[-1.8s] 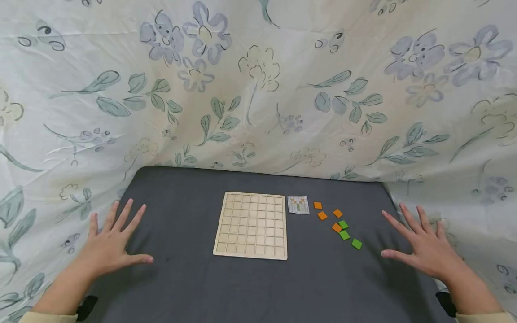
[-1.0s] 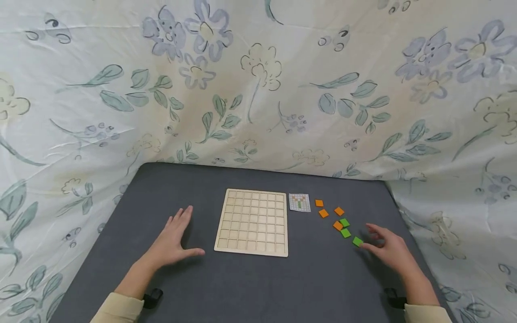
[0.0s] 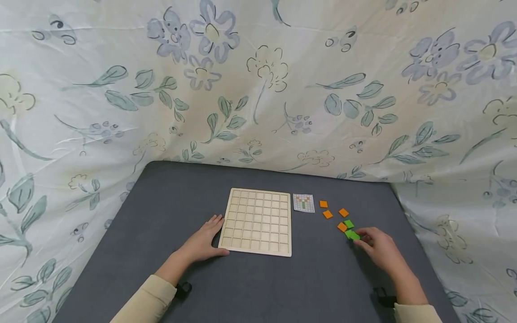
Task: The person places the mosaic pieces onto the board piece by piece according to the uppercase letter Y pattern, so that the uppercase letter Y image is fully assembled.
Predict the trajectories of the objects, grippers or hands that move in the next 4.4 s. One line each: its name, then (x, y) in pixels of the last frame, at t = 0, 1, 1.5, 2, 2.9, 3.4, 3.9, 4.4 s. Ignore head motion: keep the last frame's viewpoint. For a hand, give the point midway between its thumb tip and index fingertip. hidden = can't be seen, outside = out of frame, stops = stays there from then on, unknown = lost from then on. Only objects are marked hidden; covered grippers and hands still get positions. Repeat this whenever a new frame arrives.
green square mosaic tile: (355, 237) (299, 229) (263, 232) (254, 236) stops
right hand: (357, 241) (300, 233) (263, 234) (254, 238) (275, 223) (298, 221) (325, 224) (350, 233)

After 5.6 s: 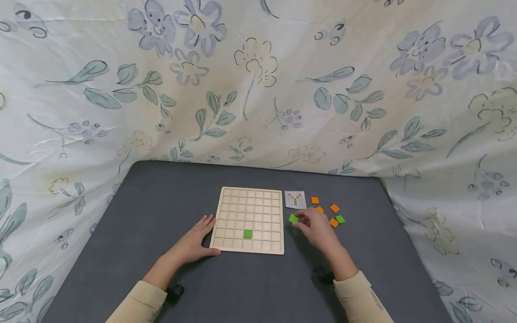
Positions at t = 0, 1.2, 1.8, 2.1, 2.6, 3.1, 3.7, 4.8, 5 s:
green square mosaic tile: (293, 219) (249, 225) stops
right hand: (295, 222) (249, 225) (261, 224) (268, 223) (280, 221) (295, 219) (313, 218) (342, 217) (343, 221)

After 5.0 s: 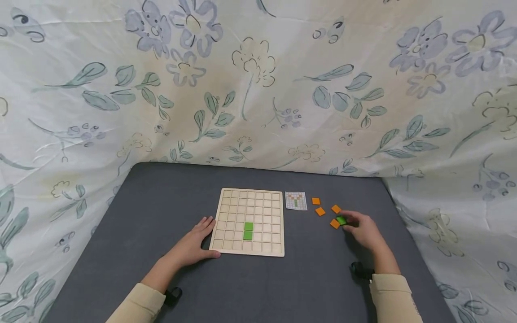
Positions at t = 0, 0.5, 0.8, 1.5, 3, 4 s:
green square mosaic tile: (341, 221) (343, 222) (344, 222) (288, 215) (249, 218) (249, 218)
right hand: (344, 222) (344, 225) (345, 225) (288, 219) (270, 208) (305, 209)

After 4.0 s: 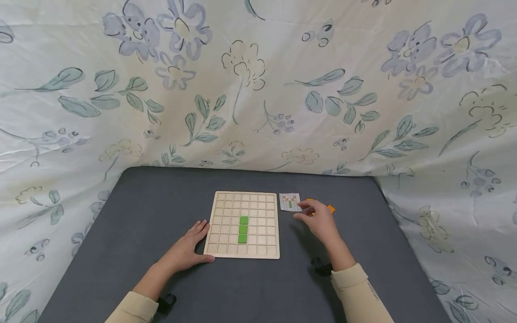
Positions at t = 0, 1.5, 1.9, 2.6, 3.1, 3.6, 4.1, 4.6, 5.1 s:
orange square mosaic tile: hidden (329, 224) (325, 221) (302, 210) (277, 210) (257, 207) (237, 208) (229, 206) (227, 205)
right hand: (299, 210) (331, 226) (328, 223) (303, 213) (278, 212) (257, 210) (237, 209) (229, 208) (226, 207)

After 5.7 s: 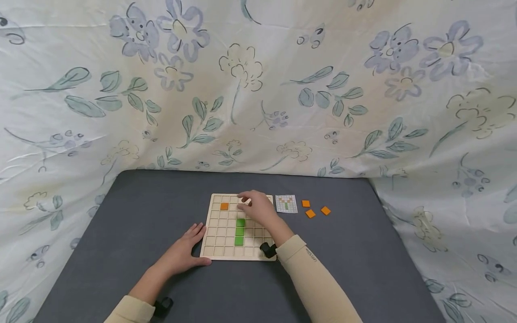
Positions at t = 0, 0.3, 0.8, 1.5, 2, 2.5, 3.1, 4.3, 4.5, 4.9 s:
orange square mosaic tile: (326, 211) (326, 211) (326, 211) (326, 211) (326, 211) (325, 211) (313, 206) (235, 212) (233, 213) (230, 217)
right hand: (238, 202) (251, 202) (271, 203) (304, 203) (320, 206) (326, 209) (313, 204) (233, 215) (231, 215) (241, 205)

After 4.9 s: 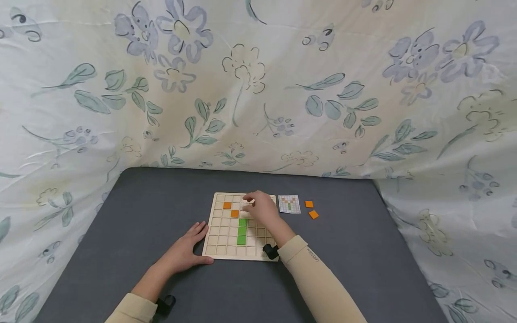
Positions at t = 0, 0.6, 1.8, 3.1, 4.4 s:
orange square mosaic tile: (313, 214) hidden (308, 217) (258, 213) (252, 214)
right hand: (244, 204) (292, 210) (310, 219) (258, 215) (272, 202)

